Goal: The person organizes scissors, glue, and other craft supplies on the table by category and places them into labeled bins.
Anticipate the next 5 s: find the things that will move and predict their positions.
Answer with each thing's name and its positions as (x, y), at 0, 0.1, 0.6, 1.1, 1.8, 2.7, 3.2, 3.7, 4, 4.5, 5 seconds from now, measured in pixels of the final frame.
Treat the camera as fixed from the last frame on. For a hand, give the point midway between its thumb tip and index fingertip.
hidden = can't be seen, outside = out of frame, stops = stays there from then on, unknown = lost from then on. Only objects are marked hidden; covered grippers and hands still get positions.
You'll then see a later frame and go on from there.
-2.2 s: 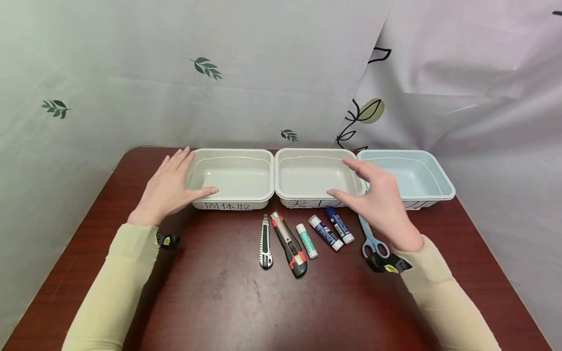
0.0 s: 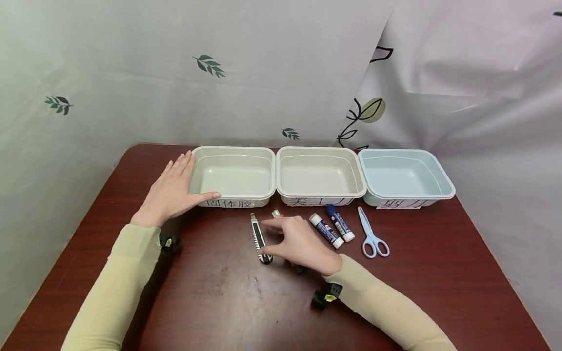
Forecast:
green and white glue stick: (307, 238) (307, 238) (307, 238) (306, 237) (306, 226) (295, 194) (285, 176) (265, 161) (265, 165) (224, 190) (224, 190)
right hand: (256, 239) (264, 234) (300, 234) (301, 240) (302, 227) (289, 193) (278, 176) (258, 159) (256, 154) (264, 155) (280, 161)

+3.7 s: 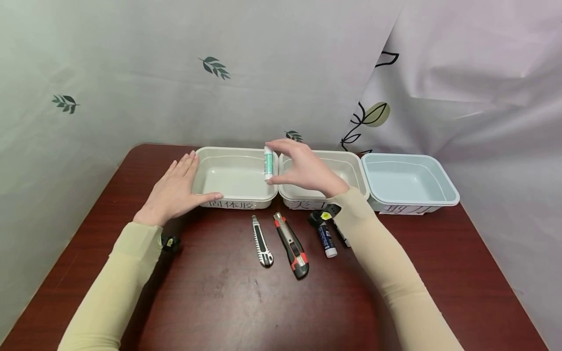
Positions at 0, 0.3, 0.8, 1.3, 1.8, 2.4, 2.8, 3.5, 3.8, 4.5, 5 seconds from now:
green and white glue stick: (269, 163) (268, 167) (227, 192) stops
right hand: (262, 161) (260, 156) (268, 158) (283, 164) (301, 180) (315, 200) (320, 211) (321, 235) stops

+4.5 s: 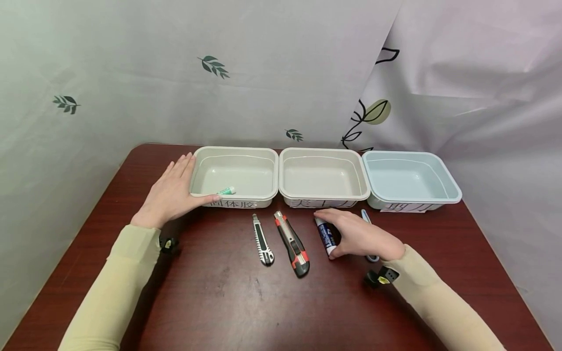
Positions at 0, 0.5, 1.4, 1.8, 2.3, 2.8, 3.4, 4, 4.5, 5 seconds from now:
navy glue stick with white cap: (326, 236) (325, 235) (324, 232) (320, 225) (310, 209) (297, 191) (281, 165) (266, 158) (229, 183) (229, 183)
right hand: (320, 235) (319, 236) (319, 232) (315, 225) (306, 209) (294, 190) (278, 164) (261, 156) (258, 157) (270, 156)

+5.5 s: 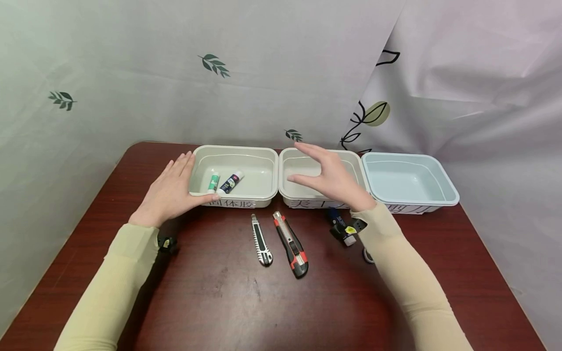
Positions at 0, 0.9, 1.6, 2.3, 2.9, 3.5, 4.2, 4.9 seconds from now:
right hand: (288, 160) (321, 175) (335, 194) (343, 214) (343, 224) (337, 224) stops

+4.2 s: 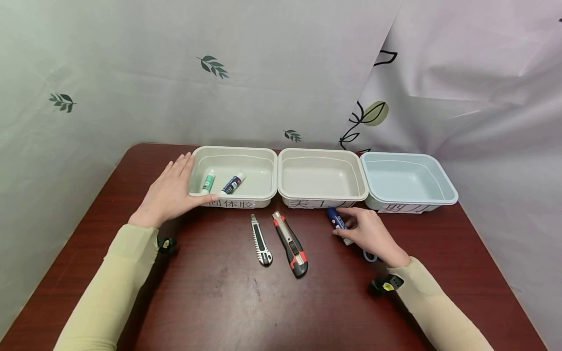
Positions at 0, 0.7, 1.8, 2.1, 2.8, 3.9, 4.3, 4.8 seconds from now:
navy glue stick with blue cap: (339, 225) (339, 225) (334, 225) (329, 225) (314, 224) (300, 199) (291, 177) (285, 158)
right hand: (333, 223) (333, 222) (328, 221) (322, 220) (307, 221) (292, 193) (286, 171) (279, 147)

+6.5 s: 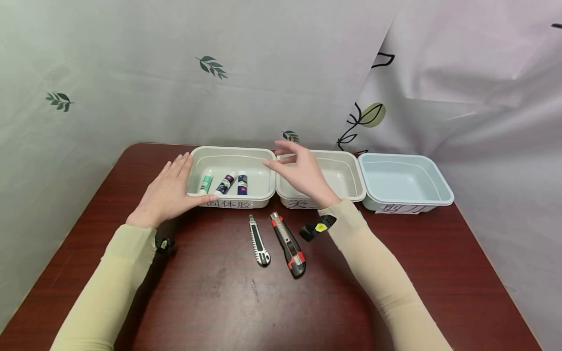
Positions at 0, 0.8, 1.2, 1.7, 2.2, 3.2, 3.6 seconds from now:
right hand: (265, 151) (286, 154) (304, 158) (323, 166) (339, 175) (363, 187) (367, 190)

